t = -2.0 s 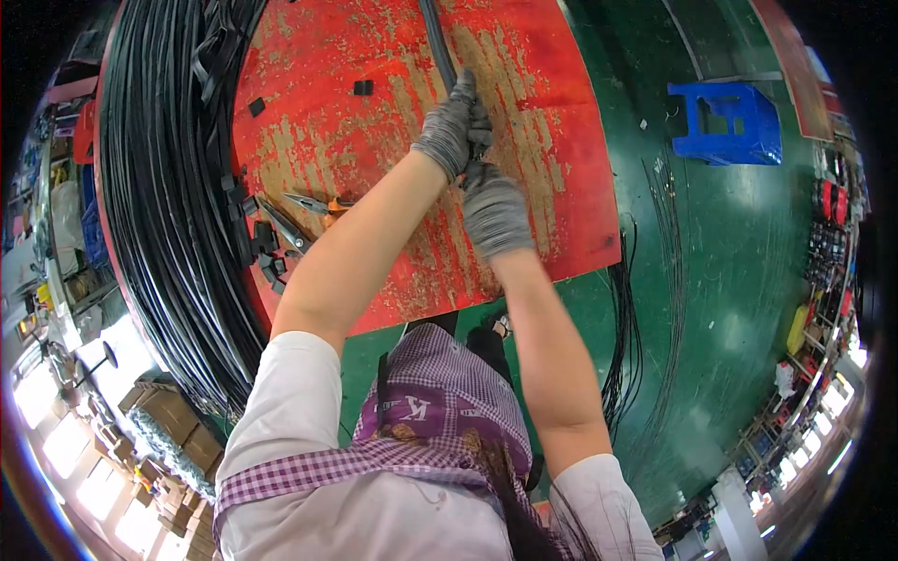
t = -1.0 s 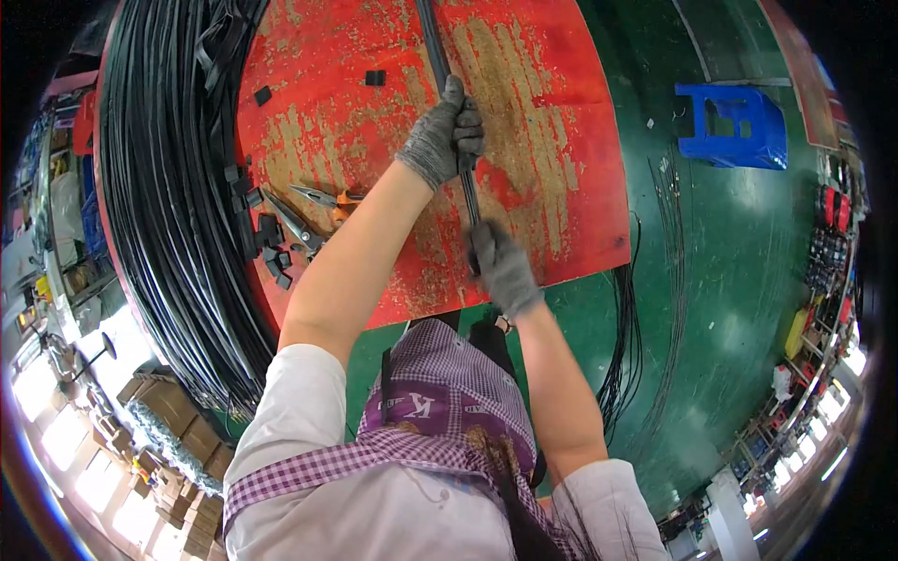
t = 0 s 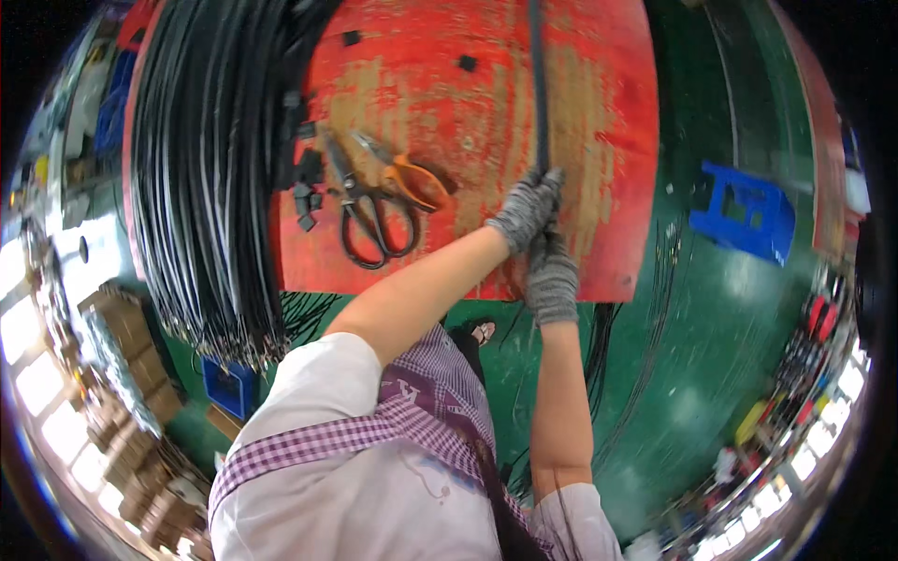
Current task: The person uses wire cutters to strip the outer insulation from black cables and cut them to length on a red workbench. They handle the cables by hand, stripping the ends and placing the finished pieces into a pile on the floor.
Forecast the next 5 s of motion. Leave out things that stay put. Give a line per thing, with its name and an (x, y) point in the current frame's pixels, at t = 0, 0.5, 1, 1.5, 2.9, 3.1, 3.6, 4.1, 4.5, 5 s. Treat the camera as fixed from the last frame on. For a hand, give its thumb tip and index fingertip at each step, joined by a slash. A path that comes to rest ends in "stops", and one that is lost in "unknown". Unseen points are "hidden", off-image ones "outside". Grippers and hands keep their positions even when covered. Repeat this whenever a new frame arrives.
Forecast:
long black sleeved cable: (542, 119) (548, 123) (551, 130) (549, 128) (559, 224) (557, 229) (554, 250) (550, 256) stops
orange-handled pliers: (400, 168) (388, 161) (565, 258) (553, 225) (553, 305) stops
left hand: (555, 177)/(559, 184) (561, 216)/(561, 191) (553, 210)/(552, 172) (548, 213)/(547, 170) (513, 336)/(513, 322) (492, 346)/(487, 316) (522, 311)/(513, 296) (483, 324)/(479, 310) (484, 346)/(468, 329) (514, 383)/(516, 382)
right hand: (534, 242)/(550, 222) (417, 183)/(426, 158) (558, 302)/(546, 268) (558, 260)/(546, 251) (535, 324)/(538, 313) (536, 313)/(539, 309) (538, 294)/(536, 296) stops

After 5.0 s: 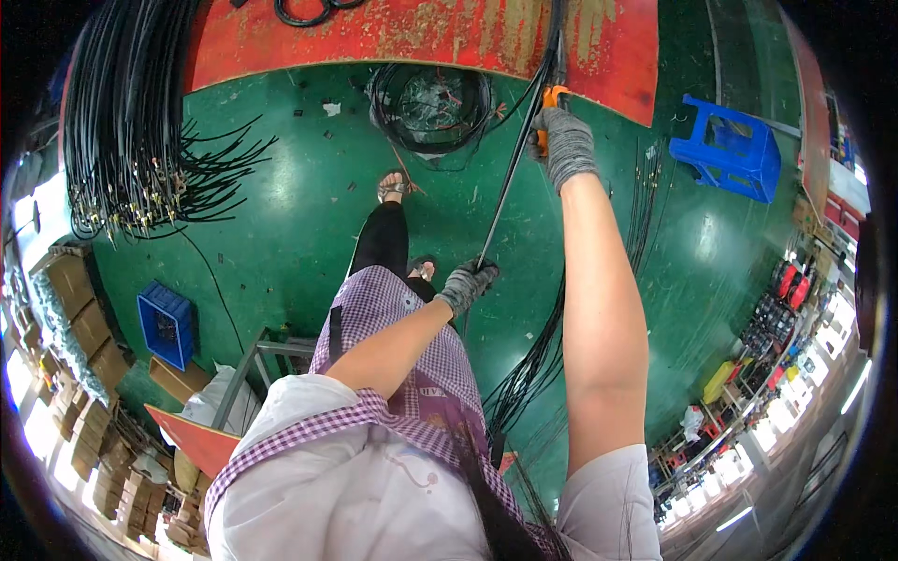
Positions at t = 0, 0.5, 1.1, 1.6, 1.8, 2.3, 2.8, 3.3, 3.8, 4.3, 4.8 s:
left hand: (493, 271)/(495, 271) (516, 262)/(511, 265) (486, 250)/(486, 253) (511, 227)/(505, 233) (531, 261)/(521, 272) (504, 277)/(505, 282) (510, 275)/(502, 291) (497, 293)/(490, 306) (506, 271)/(499, 285) (500, 291)/(493, 305) (503, 288)/(496, 296)

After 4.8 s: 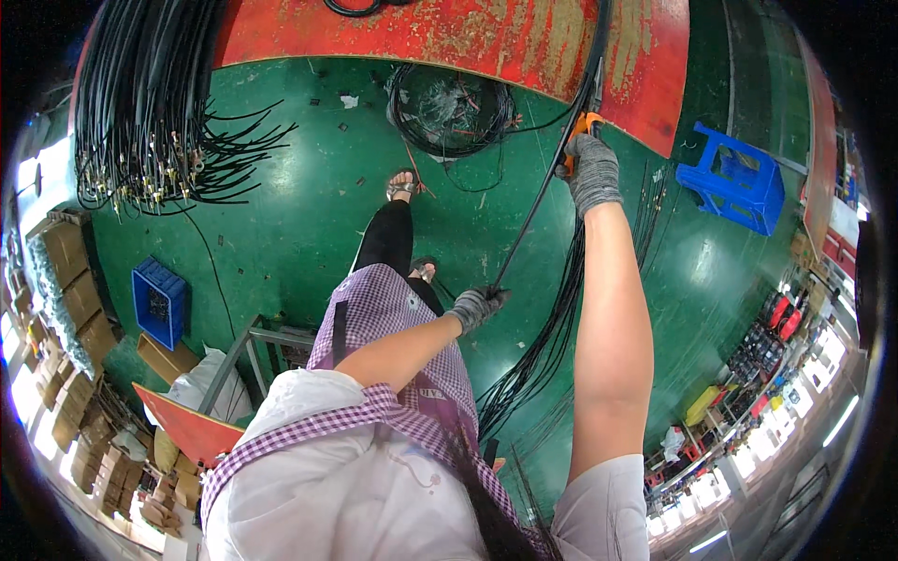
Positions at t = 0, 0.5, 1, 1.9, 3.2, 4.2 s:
long black sleeved cable: (581, 101) (582, 97) (581, 95) (586, 75) outside outside
orange-handled pliers: (588, 118) (589, 117) (589, 118) (583, 117) (600, 111) (591, 59)
left hand: (507, 297)/(500, 304) (508, 273)/(500, 280) (504, 257)/(502, 262) (544, 222)/(532, 221) (600, 55)/(586, 65) (601, 47)/(596, 59)
right hand: (568, 141)/(570, 137) (570, 140)/(572, 139) (570, 140)/(573, 140) (567, 137)/(567, 137) (582, 124)/(579, 120) (579, 91)/(574, 99)

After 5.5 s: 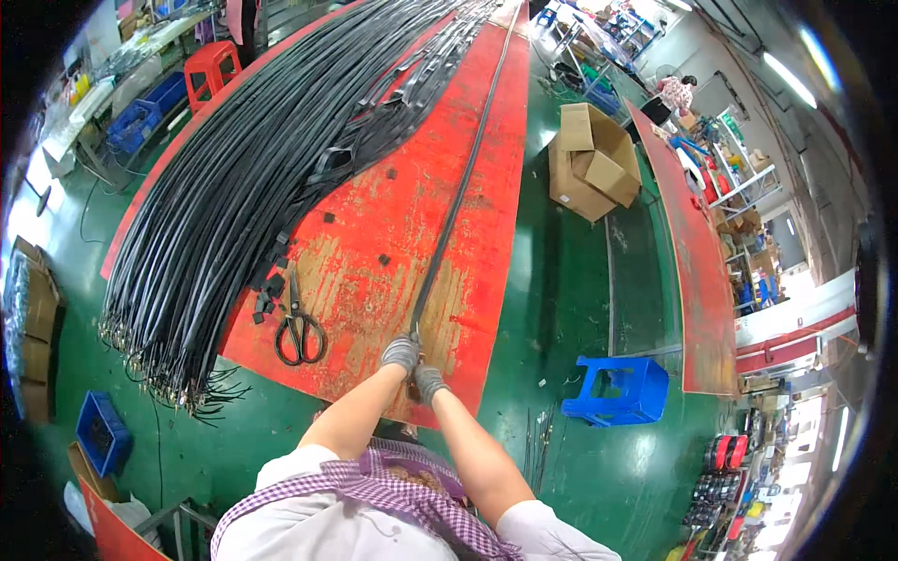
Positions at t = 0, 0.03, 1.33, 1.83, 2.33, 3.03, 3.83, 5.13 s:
long black sleeved cable: (452, 217) (451, 217) (452, 221) (439, 254) (435, 254) (437, 253) (429, 275) (417, 311)
orange-handled pliers: (417, 344) (416, 344) (415, 354) (426, 367) (403, 323) (354, 315) stops
large black scissors: (296, 317) (296, 317) (296, 317) (296, 317) (296, 317) (302, 315) (419, 409) (405, 402)
left hand: (417, 335)/(412, 344) (416, 334)/(411, 343) (404, 357)/(410, 360) (409, 360)/(414, 363) (411, 363)/(418, 367) (413, 373)/(419, 373) (397, 381)/(402, 382) (374, 473)/(375, 464)
right hand: (408, 367)/(408, 373) (407, 365)/(407, 372) (409, 375)/(411, 378) (421, 386)/(420, 382) (393, 343)/(399, 340) (302, 350)/(313, 319) (412, 419)/(411, 420) (395, 406)/(395, 414)

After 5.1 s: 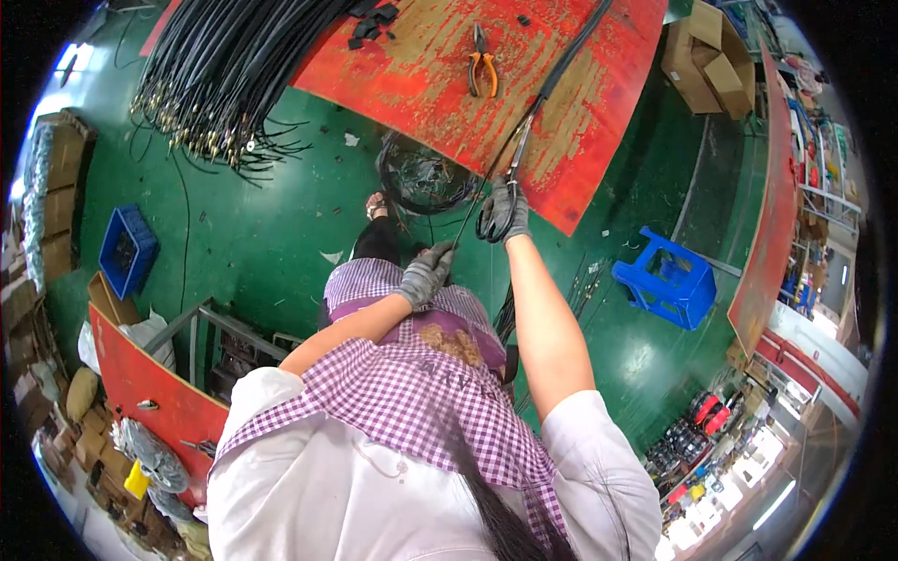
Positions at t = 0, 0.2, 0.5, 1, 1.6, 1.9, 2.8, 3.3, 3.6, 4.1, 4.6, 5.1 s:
long black sleeved cable: (551, 81) (547, 88) (548, 89) (550, 84) (573, 54) (578, 45) (579, 45) (568, 55) (565, 57) (565, 61) (559, 71) (554, 73)
large black scissors: (511, 175) (510, 176) (512, 177) (507, 177) (501, 173) (502, 175) (500, 176) (503, 177) (503, 175) (504, 176) (506, 179) (526, 265)
left hand: (447, 257)/(448, 246) (465, 256)/(467, 250) (472, 250)/(474, 244) (477, 242)/(481, 241) (473, 248)/(474, 246) (474, 249)/(477, 248) (474, 237)/(478, 235) (474, 247)/(474, 239) (476, 247)/(475, 239) (474, 245)/(475, 241) (480, 245)/(485, 247) (461, 235)/(465, 239)
right hand: (497, 177)/(495, 187) (499, 173)/(491, 183) (503, 170)/(494, 188) (494, 171)/(494, 181) (490, 175)/(482, 179) (490, 175)/(485, 182) (484, 177)/(484, 176) (494, 175)/(486, 174) (490, 175)/(486, 176) (492, 177)/(487, 179) (497, 174)/(494, 183) (524, 263)/(520, 266)

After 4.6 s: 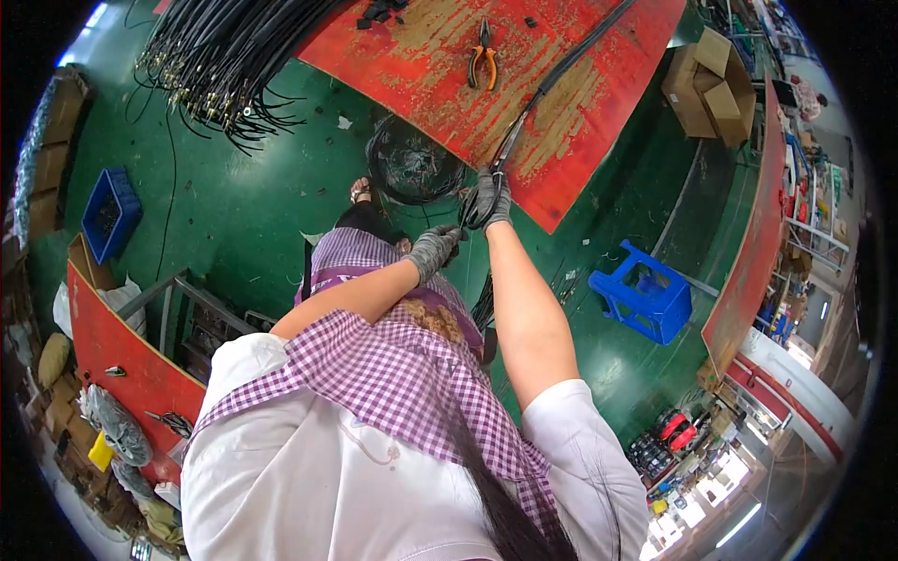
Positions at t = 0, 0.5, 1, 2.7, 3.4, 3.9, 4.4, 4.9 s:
long black sleeved cable: (558, 73) (553, 74) (554, 75) (614, 24) hidden outside outside (268, 6)
large black scissors: (494, 171) (505, 258) (477, 249) (435, 60) stops
left hand: (461, 233)/(466, 236) (443, 221)/(447, 226) (439, 225)/(442, 225) (552, 79)/(551, 86) unknown
right hand: (485, 166)/(481, 174) (503, 256)/(498, 259) (464, 265)/(476, 246) (480, 278)/(483, 266) (466, 213)/(469, 204) (428, 219)/(430, 211) (417, 206)/(413, 209) (414, 205)/(413, 216)

